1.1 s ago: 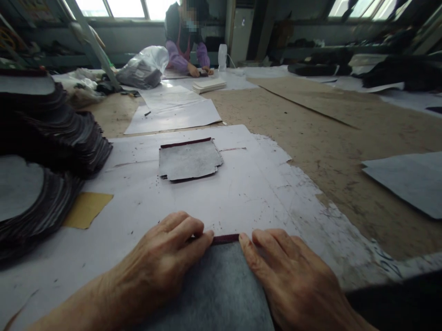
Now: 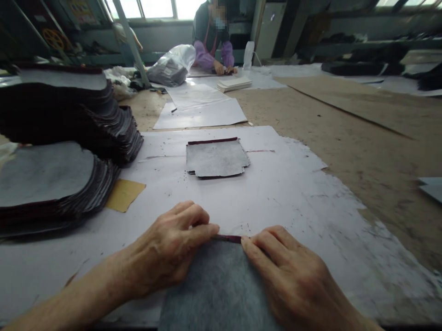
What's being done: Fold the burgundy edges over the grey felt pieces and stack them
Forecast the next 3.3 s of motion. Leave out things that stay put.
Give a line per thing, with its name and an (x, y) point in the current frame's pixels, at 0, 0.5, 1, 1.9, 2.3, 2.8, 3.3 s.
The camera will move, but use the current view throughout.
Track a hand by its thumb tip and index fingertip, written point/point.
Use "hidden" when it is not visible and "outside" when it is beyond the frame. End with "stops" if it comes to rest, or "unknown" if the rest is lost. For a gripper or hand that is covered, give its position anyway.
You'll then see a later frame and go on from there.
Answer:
grey felt piece with burgundy edge: (218, 292) (213, 293) (207, 289) (198, 283) (195, 283) (200, 275) (199, 276)
left hand: (202, 234)/(226, 233) (193, 238)/(214, 237) (201, 249)/(214, 242) (176, 243)/(195, 238) (180, 244)/(195, 241) (174, 282)/(190, 263) (171, 279)/(188, 262)
right hand: (263, 254)/(241, 246) (259, 256)/(231, 236) (233, 251)/(220, 251) (227, 252)/(205, 237) (210, 248)/(201, 253) (210, 246)/(186, 232) (209, 252)/(181, 234)

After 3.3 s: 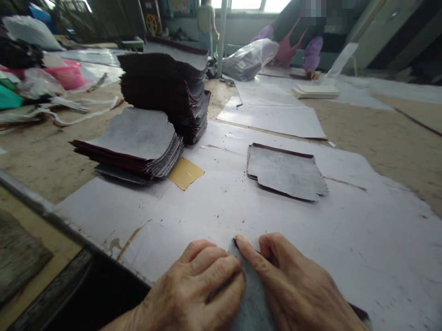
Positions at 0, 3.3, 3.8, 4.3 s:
grey felt piece with burgundy edge: (259, 305) (281, 278) (301, 265) (325, 249)
left hand: (229, 290)/(249, 281) (271, 241)/(260, 247) unknown

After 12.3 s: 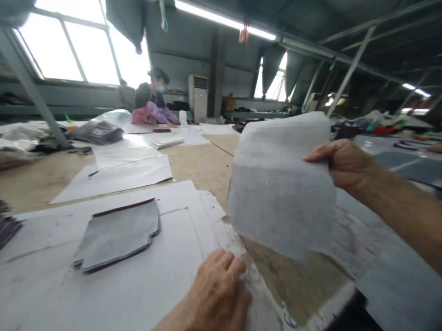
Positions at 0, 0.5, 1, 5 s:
large grey felt sheet: hidden (234, 228) (228, 227) (223, 227)

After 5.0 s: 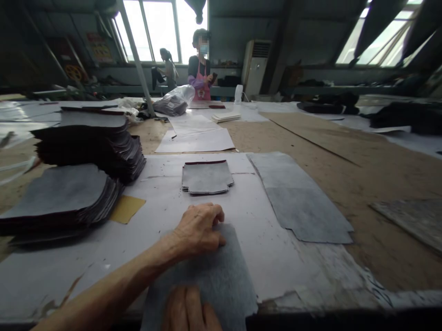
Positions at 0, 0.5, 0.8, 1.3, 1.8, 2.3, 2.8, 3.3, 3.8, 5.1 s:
grey felt piece with burgundy edge: (204, 280) (216, 272) (217, 270) (219, 270) (221, 272) (216, 267) (215, 265) (199, 267) (191, 267) (176, 264)
left hand: (217, 234)/(223, 225) (225, 228)/(234, 232) (223, 228)/(237, 229) (223, 236)/(237, 230) (222, 235)/(233, 235) (204, 232)/(221, 227) (206, 233)/(219, 229) (187, 232)/(204, 227) (187, 238)/(198, 235) (152, 234)/(172, 230)

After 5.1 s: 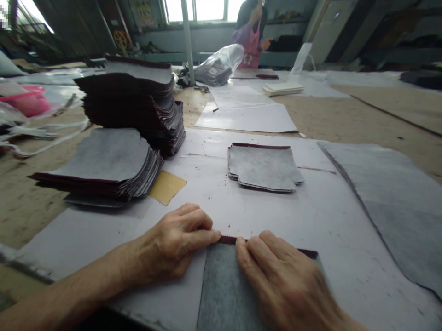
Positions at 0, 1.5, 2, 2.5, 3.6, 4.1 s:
grey felt piece with burgundy edge: (235, 294) (233, 301) (227, 251) (265, 237) (271, 201) (259, 169)
left hand: (198, 234)/(225, 237) (199, 288)/(222, 270) unknown
right hand: (255, 258)/(237, 252) (248, 258)/(211, 242) (251, 239)/(251, 242) (295, 211)/(295, 225) (304, 154)/(310, 165) (283, 140)/(285, 143)

